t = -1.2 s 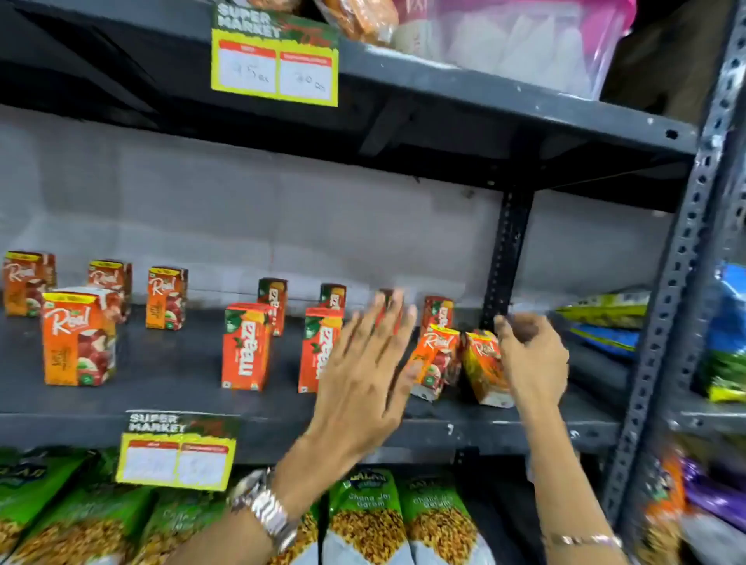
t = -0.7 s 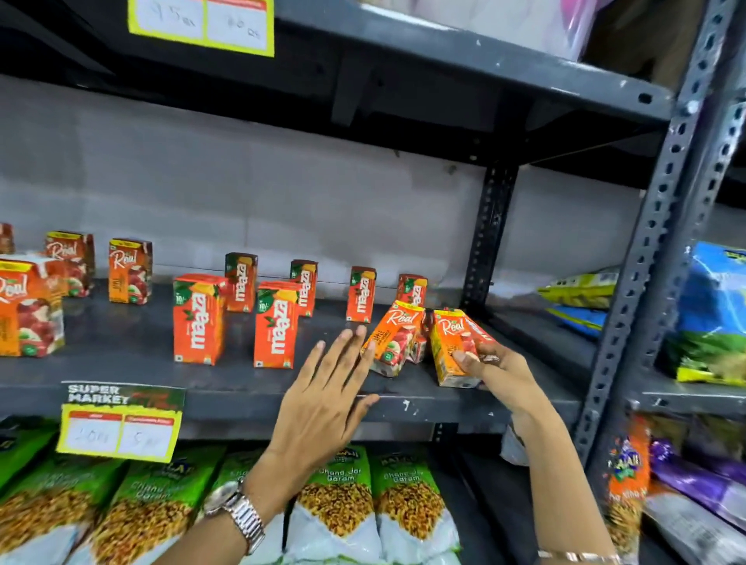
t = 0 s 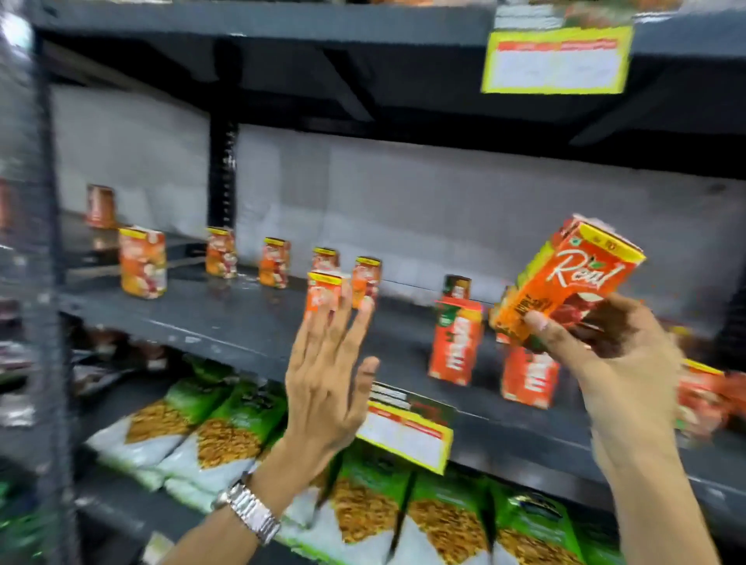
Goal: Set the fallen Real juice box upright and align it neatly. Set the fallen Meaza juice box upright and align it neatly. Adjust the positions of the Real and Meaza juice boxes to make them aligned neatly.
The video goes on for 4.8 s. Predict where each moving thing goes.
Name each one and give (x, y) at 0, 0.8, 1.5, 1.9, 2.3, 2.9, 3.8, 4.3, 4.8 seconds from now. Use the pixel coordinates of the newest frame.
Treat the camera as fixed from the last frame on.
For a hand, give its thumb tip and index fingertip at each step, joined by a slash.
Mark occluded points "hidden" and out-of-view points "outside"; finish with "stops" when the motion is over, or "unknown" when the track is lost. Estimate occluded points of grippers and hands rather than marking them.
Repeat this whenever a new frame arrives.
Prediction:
orange Real juice box: (568, 282) (204, 276) (206, 277) (206, 277) (206, 277) (206, 277) (206, 277) (206, 277) hidden
orange Real juice box: (697, 398) (697, 398) (697, 398) (653, 391) (661, 391) (441, 222) (244, 282) (227, 269) hidden
left hand: (371, 347)/(367, 294) (162, 305)/(139, 280) (351, 342)/(345, 296) (547, 431)/(535, 380) (554, 435)/(537, 381) (213, 342)/(188, 306) (185, 319)/(178, 294) (246, 337)/(232, 302) (635, 473)/(638, 421)
right hand: (532, 318)/(575, 291) (186, 292)/(224, 273) (452, 284)/(492, 249) (650, 385)/(695, 399) (646, 393)/(686, 388) (417, 254)/(462, 226) (243, 297)/(276, 275) (260, 303)/(277, 254) outside

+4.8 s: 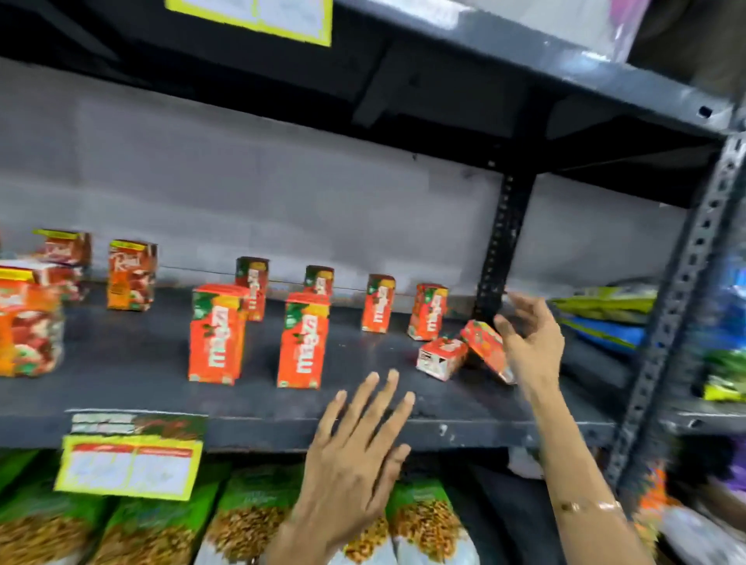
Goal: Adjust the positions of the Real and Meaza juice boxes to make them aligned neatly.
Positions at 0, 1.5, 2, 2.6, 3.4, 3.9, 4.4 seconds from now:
red Maaza juice box: (490, 351) (490, 351) (490, 351) (490, 351) (389, 345) (405, 346) (405, 340)
red Maaza juice box: (442, 358) (442, 358) (448, 353) (469, 357) (478, 354) (480, 353) hidden
left hand: (401, 436)/(406, 385) (361, 431)/(358, 384) (363, 430)/(360, 386) (371, 423)/(360, 375) (410, 378)/(383, 329) (413, 373)/(369, 306) (25, 437)/(21, 398)
right hand: (496, 319)/(503, 295) (414, 340)/(437, 307) (453, 343)/(465, 337) (466, 363)/(482, 309) (467, 392)/(480, 344) (471, 397)/(485, 347) (340, 371)/(344, 349)

